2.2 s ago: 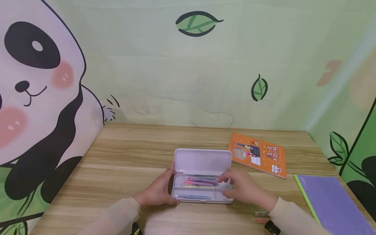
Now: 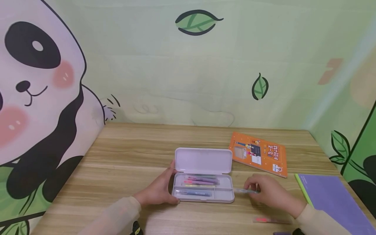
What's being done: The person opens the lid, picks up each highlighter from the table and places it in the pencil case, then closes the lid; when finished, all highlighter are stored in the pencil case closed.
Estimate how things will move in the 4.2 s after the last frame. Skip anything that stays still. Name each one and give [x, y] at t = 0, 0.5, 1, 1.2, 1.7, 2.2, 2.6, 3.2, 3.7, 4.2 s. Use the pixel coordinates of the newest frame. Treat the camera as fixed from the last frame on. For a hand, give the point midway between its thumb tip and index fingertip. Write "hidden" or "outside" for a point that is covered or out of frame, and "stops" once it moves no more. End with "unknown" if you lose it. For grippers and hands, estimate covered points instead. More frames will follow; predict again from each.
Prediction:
gray-green highlighter: [248, 191] [220, 182] [196, 187] [193, 191] [195, 196] stops
orange highlighter: [271, 221] [271, 221] [271, 221] [271, 221] [271, 221] [271, 221] [271, 221] [271, 221] [270, 216] [249, 191]
right hand: [241, 186] [217, 178] [193, 179] [189, 182] [193, 180] [217, 175] [241, 178] [255, 209] [258, 209] [239, 185]

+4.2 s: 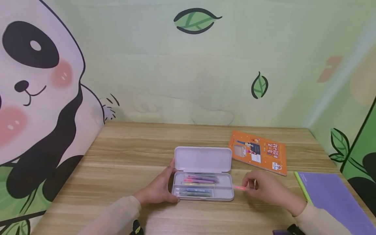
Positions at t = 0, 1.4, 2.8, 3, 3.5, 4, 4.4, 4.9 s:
orange highlighter: [248, 190] [189, 192] [193, 193] stops
left hand: [176, 173] [176, 173] [175, 173] [174, 170] [175, 153] [183, 143] [185, 145] [187, 149]
right hand: [239, 184] [185, 183] [213, 173] [218, 168] [222, 150] [219, 145] [217, 148] [215, 151]

